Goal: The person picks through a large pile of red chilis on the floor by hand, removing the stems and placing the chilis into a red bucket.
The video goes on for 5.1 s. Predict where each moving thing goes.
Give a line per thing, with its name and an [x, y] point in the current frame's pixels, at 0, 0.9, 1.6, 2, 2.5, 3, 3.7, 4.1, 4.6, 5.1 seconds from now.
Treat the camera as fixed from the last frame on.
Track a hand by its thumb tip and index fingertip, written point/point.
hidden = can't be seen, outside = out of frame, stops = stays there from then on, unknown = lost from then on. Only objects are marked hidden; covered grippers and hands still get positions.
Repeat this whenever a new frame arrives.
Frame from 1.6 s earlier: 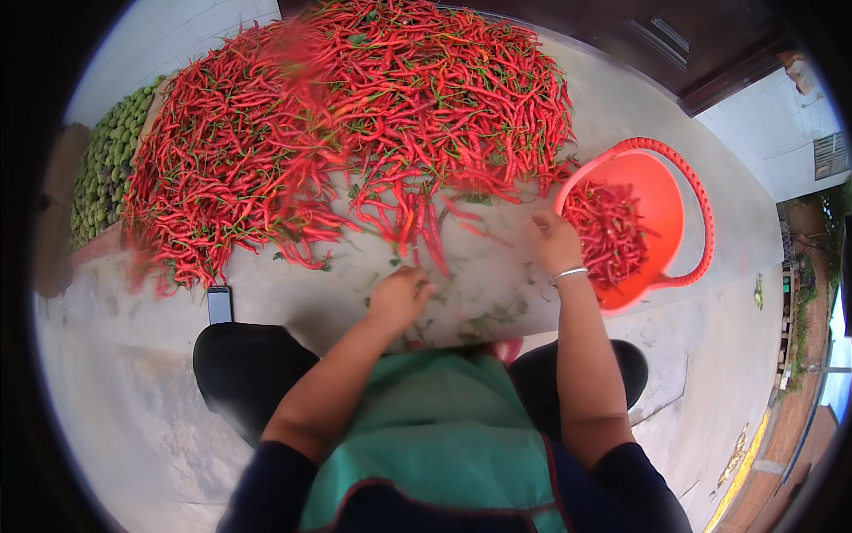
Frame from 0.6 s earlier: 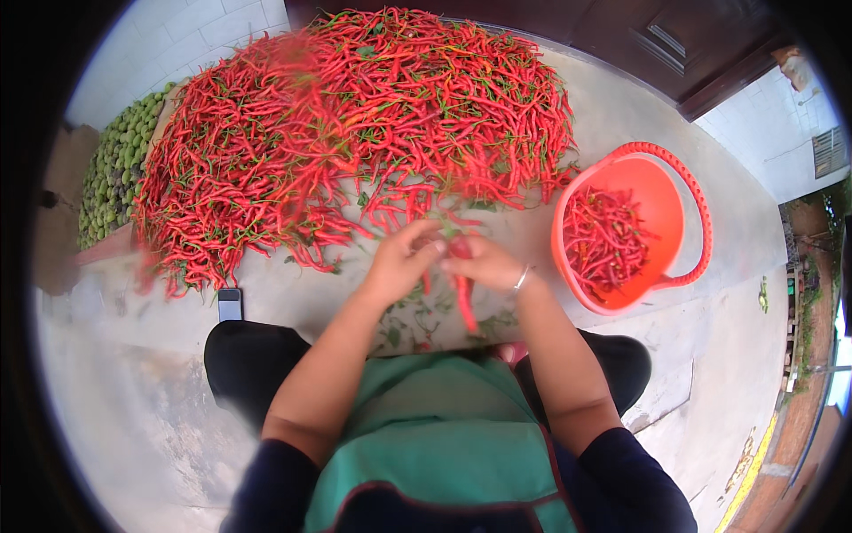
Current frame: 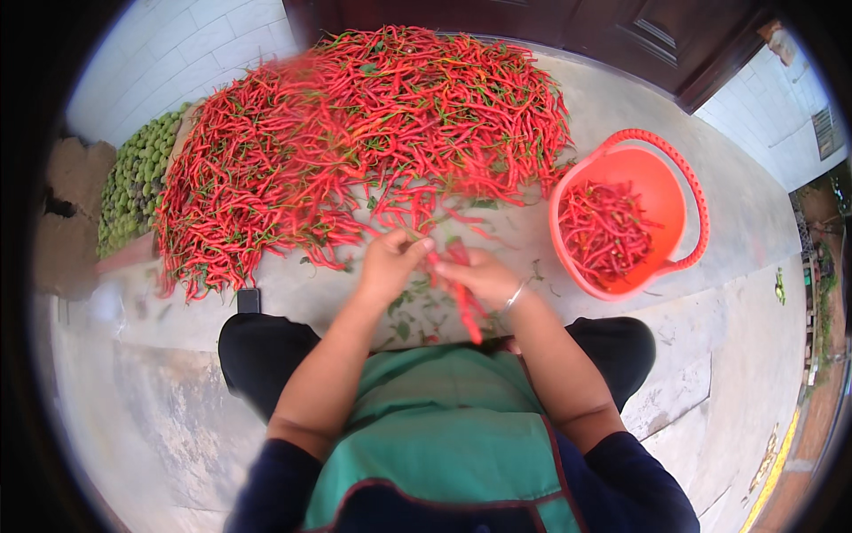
bunch of red chilis: [461, 282] [478, 255] hidden hidden hidden hidden hidden hidden hidden hidden
bunch of red chilis: hidden [429, 257] [429, 257] [427, 269] [458, 277] [461, 288] [454, 267] [480, 223] [472, 212] [451, 257]
left hand: [430, 241]/[428, 247] [412, 246]/[420, 255] [425, 293]/[422, 283] [412, 291]/[409, 286] [438, 255]/[445, 256] [427, 249]/[432, 254] [444, 285]/[442, 281] [435, 274]/[439, 267] [435, 253]/[435, 251] [443, 280]/[443, 271]
right hand: [439, 265]/[438, 277] [479, 222]/[465, 225] [513, 207]/[517, 199] [428, 258]/[442, 248] [446, 256]/[439, 274] [450, 259]/[445, 285] [459, 239]/[444, 250] [469, 232]/[473, 231] [461, 219]/[463, 222] [445, 241]/[441, 247]

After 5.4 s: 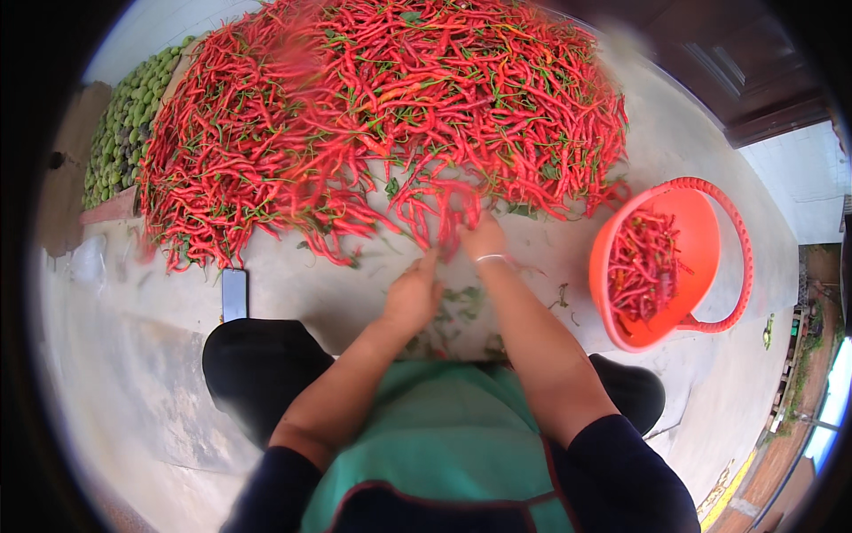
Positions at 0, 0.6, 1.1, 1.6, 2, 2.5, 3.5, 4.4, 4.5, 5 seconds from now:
bunch of red chilis: [469, 220] [482, 296] [649, 271] hidden hidden hidden hidden hidden hidden hidden
bunch of red chilis: hidden [436, 225] [436, 225] [423, 226] [446, 250] [477, 277] [658, 247] hidden hidden hidden
bunch of red chilis: hidden hidden hidden hidden hidden hidden [432, 207] [444, 254] [438, 264] [459, 276]
left hand: [440, 281]/[442, 263] [460, 272]/[465, 269] [463, 300]/[461, 288] [419, 266]/[417, 258] [431, 264]/[433, 258] [470, 299]/[471, 305] [455, 293]/[449, 286] [431, 241]/[447, 243] [441, 247]/[452, 248] [475, 275]/[482, 267]
right hand: [463, 225]/[474, 218] [467, 291]/[462, 286] [632, 270]/[645, 264] [424, 240]/[443, 220] [449, 265]/[456, 261] [475, 279]/[471, 285] [654, 252]/[642, 242] [449, 288]/[452, 291] [448, 301]/[448, 300] [503, 252]/[500, 233]

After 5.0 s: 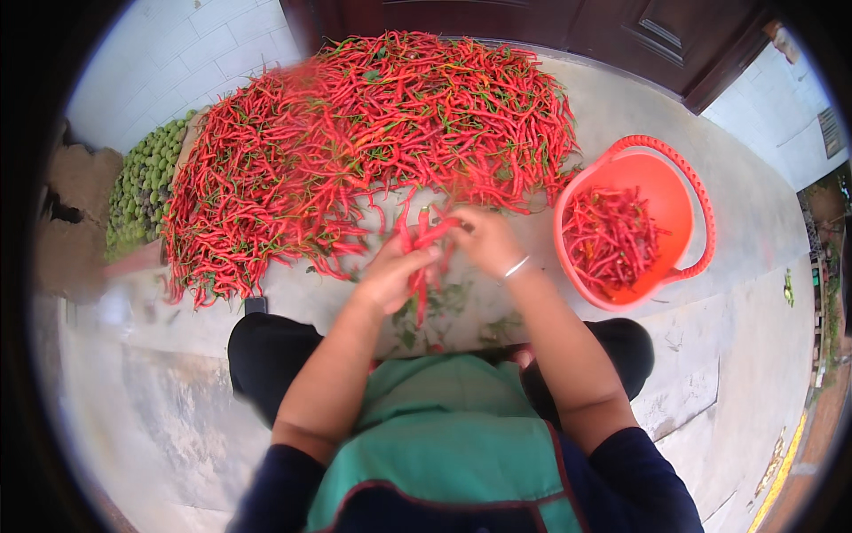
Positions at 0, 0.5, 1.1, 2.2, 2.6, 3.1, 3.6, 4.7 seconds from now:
bunch of red chilis: [419, 253] [416, 262] [422, 266] [450, 273] [455, 277] [489, 247] [549, 249] hidden
bunch of red chilis: hidden hidden hidden hidden hidden hidden [410, 239] [434, 233]
left hand: [430, 249]/[436, 243] [426, 247]/[434, 234] [435, 255]/[434, 235] [428, 271]/[429, 251] [443, 284]/[445, 270] [439, 265]/[434, 257] [485, 296]/[488, 285] [436, 256]/[438, 258]
right hand: [455, 232]/[450, 219] [451, 251]/[441, 243] [422, 271]/[418, 255] [454, 284]/[461, 289] [476, 287]/[476, 283] [489, 235]/[475, 235] [563, 226]/[546, 222] [445, 240]/[444, 248]

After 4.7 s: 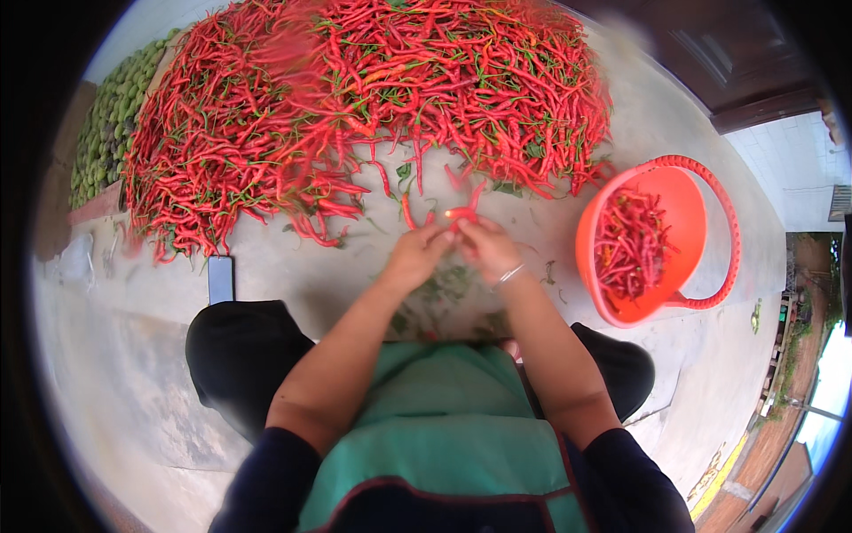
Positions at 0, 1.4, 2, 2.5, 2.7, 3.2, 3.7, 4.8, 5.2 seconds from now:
bunch of red chilis: [461, 217] [449, 233] [434, 231] [483, 274] [484, 284] [489, 298] [522, 303] hidden hidden
left hand: [449, 236]/[449, 237] [410, 242]/[413, 230] [424, 259]/[438, 252] [459, 270]/[464, 257] [459, 272]/[458, 265] [460, 291]/[458, 280] [450, 258]/[445, 249] [435, 230]/[437, 214] [423, 196]/[426, 181]
right hand: [462, 218]/[458, 227] [459, 245]/[462, 235] [430, 235]/[438, 243] [476, 267]/[483, 264] [471, 277]/[477, 276] [474, 285]/[481, 277] [503, 293]/[499, 299] [530, 212]/[538, 200] [456, 198]/[466, 188]

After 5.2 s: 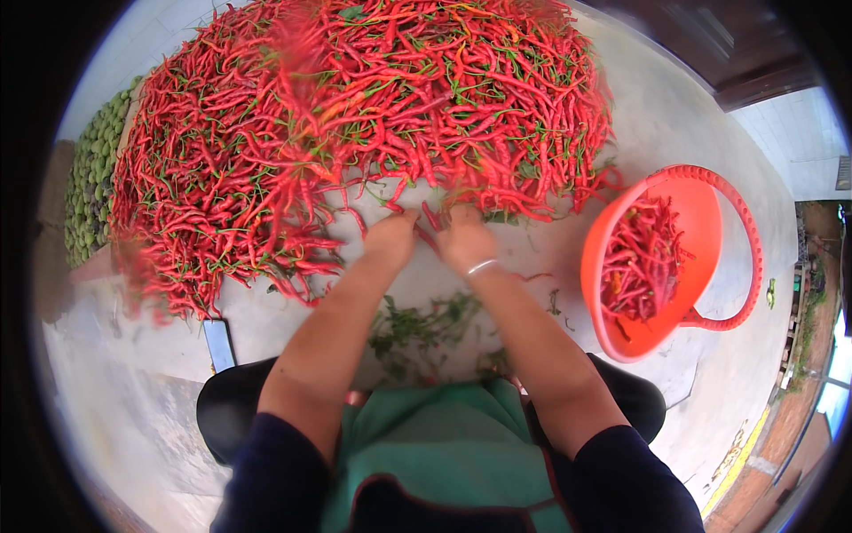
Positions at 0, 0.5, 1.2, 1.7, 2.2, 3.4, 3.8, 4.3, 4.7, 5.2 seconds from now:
bunch of red chilis: [429, 227] [450, 248] [503, 376] [486, 360] [496, 343] [690, 313] hidden hidden hidden hidden
left hand: [411, 234]/[413, 216] [453, 282]/[453, 274] [468, 342]/[458, 334] [463, 338]/[464, 334] [476, 353]/[461, 342] [660, 297]/[659, 291] [657, 319]/[664, 310] [508, 351]/[517, 333] [362, 280]/[356, 270] [336, 255]/[334, 249]
right hand: [448, 233]/[459, 219] [456, 245]/[452, 250] [504, 342]/[486, 338] [504, 336]/[488, 314] [498, 325]/[484, 306] [701, 293]/[690, 275] [691, 282]/[685, 275] [622, 269]/[624, 270] [494, 301]/[495, 279] [347, 255]/[353, 233]

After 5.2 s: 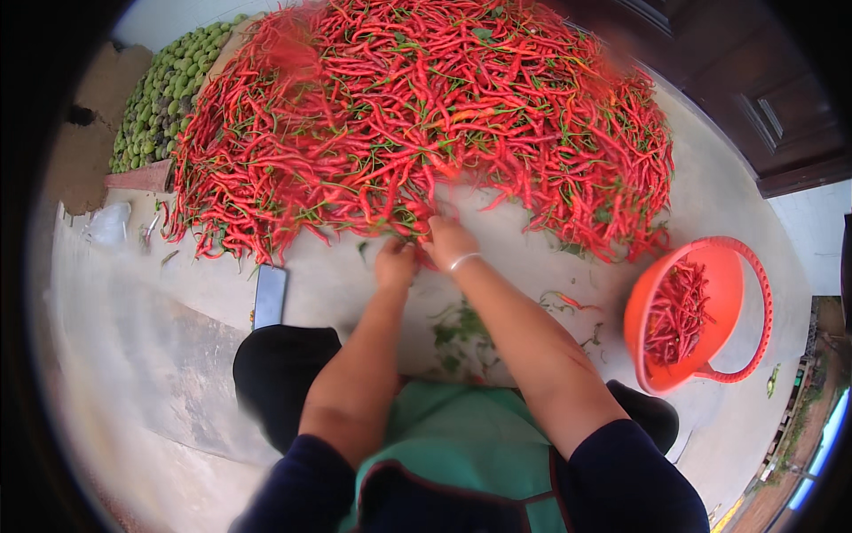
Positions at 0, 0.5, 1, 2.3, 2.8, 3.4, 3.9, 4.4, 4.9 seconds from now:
bunch of red chilis: [423, 229] [537, 242] [591, 254] [605, 306] [616, 298] [583, 322] [658, 347] hidden hidden
left hand: [407, 245]/[406, 239] [490, 265]/[492, 262] [558, 258]/[567, 225] [570, 283]/[570, 285] [575, 290]/[581, 294] [561, 313]/[558, 309] [596, 351]/[592, 349] [500, 312]/[505, 286] [498, 303]/[503, 278]
right hand: [426, 246]/[435, 227] [540, 254]/[546, 254] [590, 278]/[592, 276] [599, 302]/[589, 299] [601, 316]/[585, 292] [566, 337]/[565, 328] [651, 357]/[645, 344] [551, 295]/[552, 276] [529, 291]/[525, 283]

